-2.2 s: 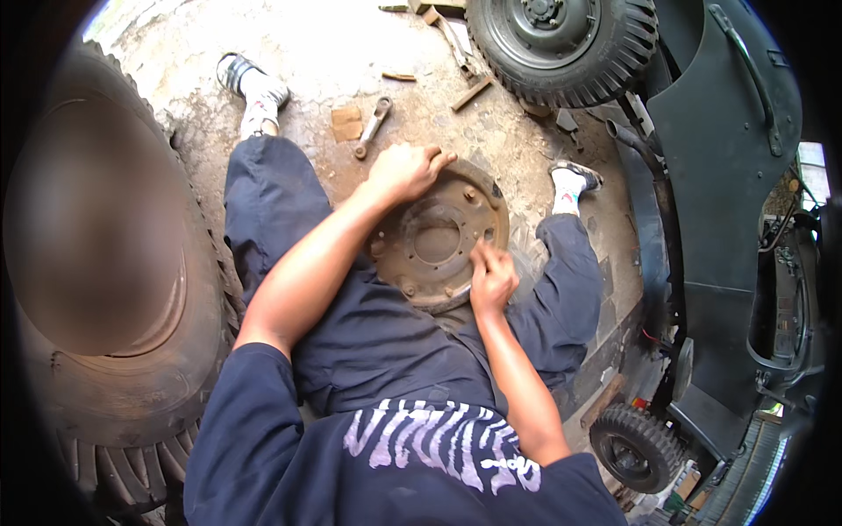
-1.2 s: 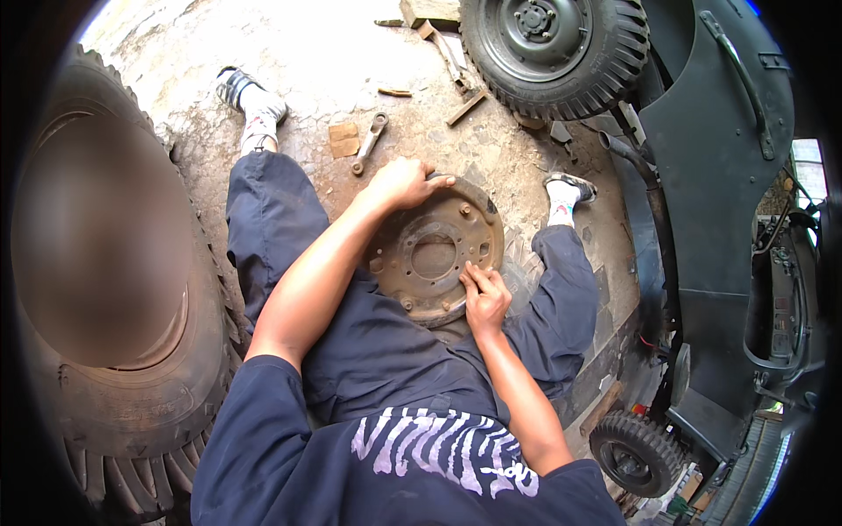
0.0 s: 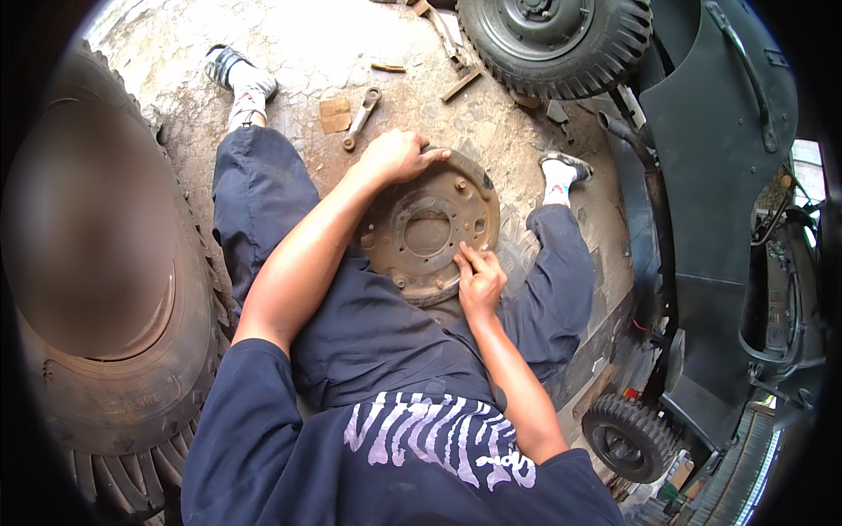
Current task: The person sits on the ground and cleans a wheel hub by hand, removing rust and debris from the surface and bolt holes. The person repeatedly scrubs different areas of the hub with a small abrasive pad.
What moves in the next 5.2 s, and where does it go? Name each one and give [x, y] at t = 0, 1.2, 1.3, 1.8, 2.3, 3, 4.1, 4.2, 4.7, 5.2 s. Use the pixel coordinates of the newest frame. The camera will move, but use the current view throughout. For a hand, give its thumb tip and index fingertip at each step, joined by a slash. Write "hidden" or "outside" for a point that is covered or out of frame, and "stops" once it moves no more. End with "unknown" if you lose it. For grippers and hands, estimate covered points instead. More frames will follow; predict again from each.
small brown abrasive pad: [460, 249] [449, 253] [453, 248] [458, 243] [409, 266] [398, 257] [405, 238] [411, 219] [397, 253] [409, 208]
left hand: [452, 155]/[423, 155] [447, 146]/[420, 155] [445, 141]/[420, 151] [429, 148]/[405, 155] [428, 147]/[401, 158] [434, 138]/[426, 149] [433, 140]/[422, 150] [438, 138]/[427, 154] stops
right hand: [457, 255]/[464, 240] [451, 261]/[451, 247] [454, 256]/[455, 242] [461, 250]/[462, 239] [416, 272]/[409, 262] [400, 261]/[400, 253] [410, 237]/[409, 228] [411, 226]/[413, 216] [398, 256]/[401, 245] [414, 210]/[418, 198]

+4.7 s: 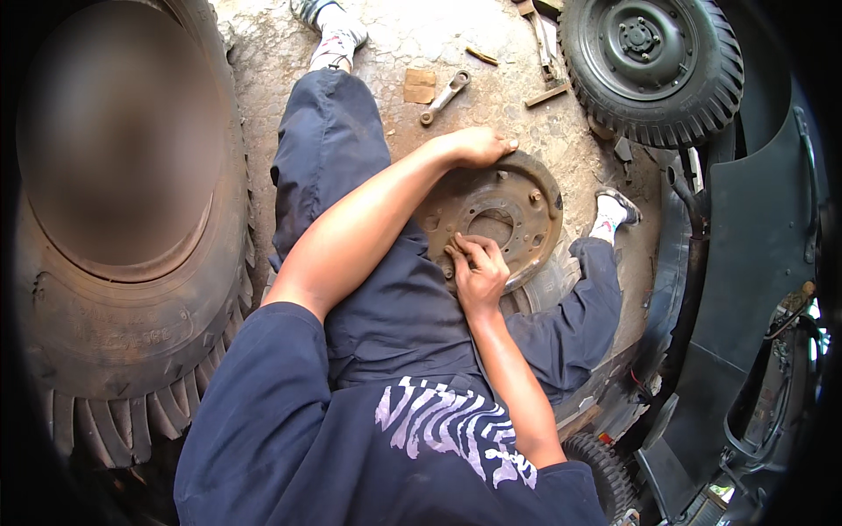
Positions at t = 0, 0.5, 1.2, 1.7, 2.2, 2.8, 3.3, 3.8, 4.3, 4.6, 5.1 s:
small brown abrasive pad: [453, 243] [477, 202] [518, 199] [517, 213] [537, 207] [542, 218] [542, 248] [553, 246] stops
right hand: [452, 246]/[458, 236] [481, 206]/[489, 195] [517, 203]/[527, 192] [518, 217]/[527, 207] [536, 212]/[546, 202] [544, 224]/[549, 212] [539, 252]/[549, 243] [550, 250]/[559, 240] [548, 236]/[559, 233] [556, 245]/[563, 239] [557, 243]/[561, 236]

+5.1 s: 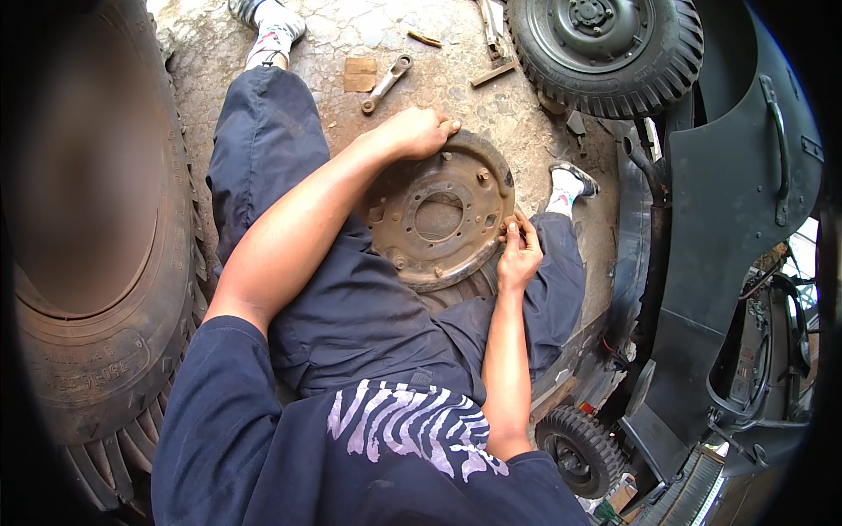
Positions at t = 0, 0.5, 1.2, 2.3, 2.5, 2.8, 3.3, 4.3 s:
small brown abrasive pad: [510, 221] [491, 222] [486, 216] [473, 197] [453, 206] [467, 208] [470, 196] [480, 206]
left hand: [460, 126]/[447, 129] [466, 134]/[442, 137] [452, 131]/[427, 132] [446, 124]/[422, 126] [445, 126]/[421, 130] [447, 125]/[420, 131] [447, 126]/[421, 129] [453, 133]/[438, 125]
right hand: [511, 222]/[514, 214] [492, 223]/[497, 215] [488, 220]/[492, 214] [477, 204]/[477, 196] [461, 215]/[458, 205] [472, 213]/[475, 205] [471, 201]/[478, 194] [475, 209]/[489, 194]

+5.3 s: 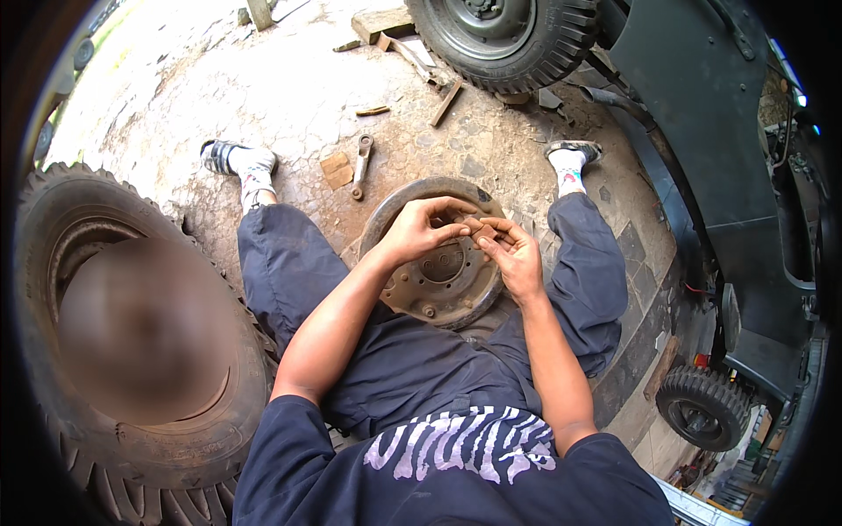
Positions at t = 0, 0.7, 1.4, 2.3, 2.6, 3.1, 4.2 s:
left hand: [470, 230]/[471, 212] [473, 235]/[474, 218] [472, 233]/[478, 216] [471, 226]/[464, 219] [468, 227]/[467, 221] [467, 240]/[469, 231] [465, 232]/[465, 220]

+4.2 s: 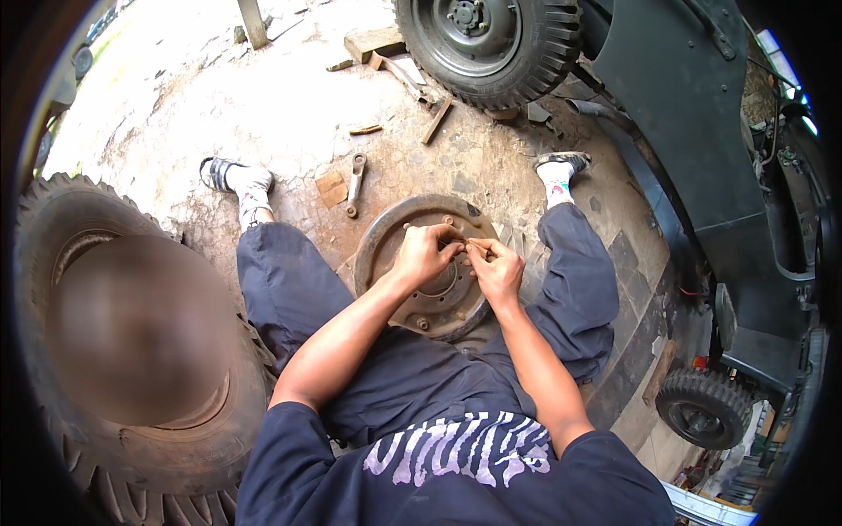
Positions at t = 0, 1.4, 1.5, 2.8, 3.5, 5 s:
small brown abrasive pad: [467, 245] [467, 242] [466, 240] [482, 236] [493, 240] [496, 263]
left hand: [458, 247]/[458, 236] [463, 247]/[462, 241] [464, 248]/[463, 241] [472, 249]/[463, 218] [413, 195]/[404, 199] [414, 190]/[404, 197]
right hand: [472, 247]/[472, 243] [474, 252]/[472, 237] [473, 246]/[471, 237] [484, 241]/[480, 229] [489, 235]/[491, 228] [496, 268]/[501, 256]

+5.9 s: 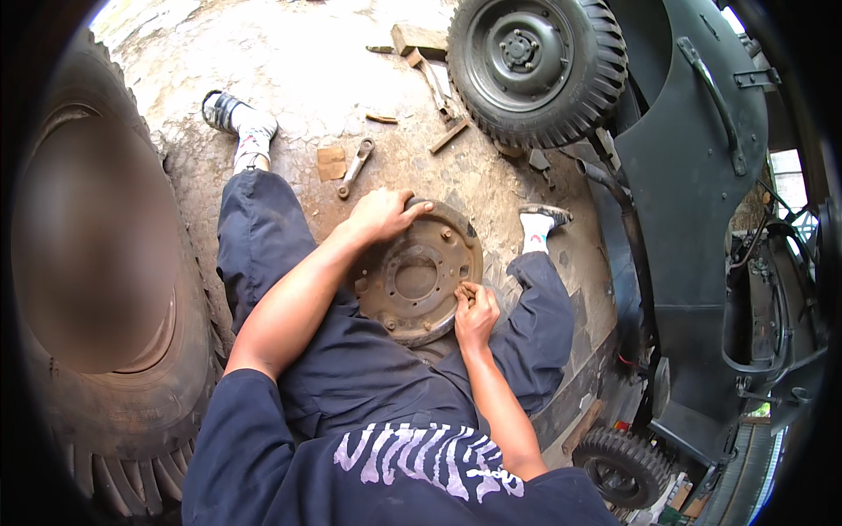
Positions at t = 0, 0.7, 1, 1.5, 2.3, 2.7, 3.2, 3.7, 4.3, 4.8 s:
small brown abrasive pad: [463, 289] [475, 306] [483, 271] [481, 280] [459, 298] [450, 298] [419, 241] [379, 265] [368, 262] [365, 278]
left hand: [429, 208]/[407, 204] [424, 196]/[413, 197] [430, 204]/[416, 199] [438, 208]/[413, 205] [437, 203]/[413, 202] [418, 191]/[400, 197] [433, 199]/[424, 206] [424, 189]/[418, 189] [411, 206]/[397, 201] [413, 207]/[402, 200]
right hand: [462, 292]/[466, 285] [472, 307]/[479, 300] [480, 273]/[487, 266] [477, 283]/[481, 274] [457, 302]/[463, 292] [451, 300]/[453, 290] [417, 248]/[422, 236] [387, 264]/[386, 250] [374, 271]/[371, 258] [371, 282]/[369, 270]

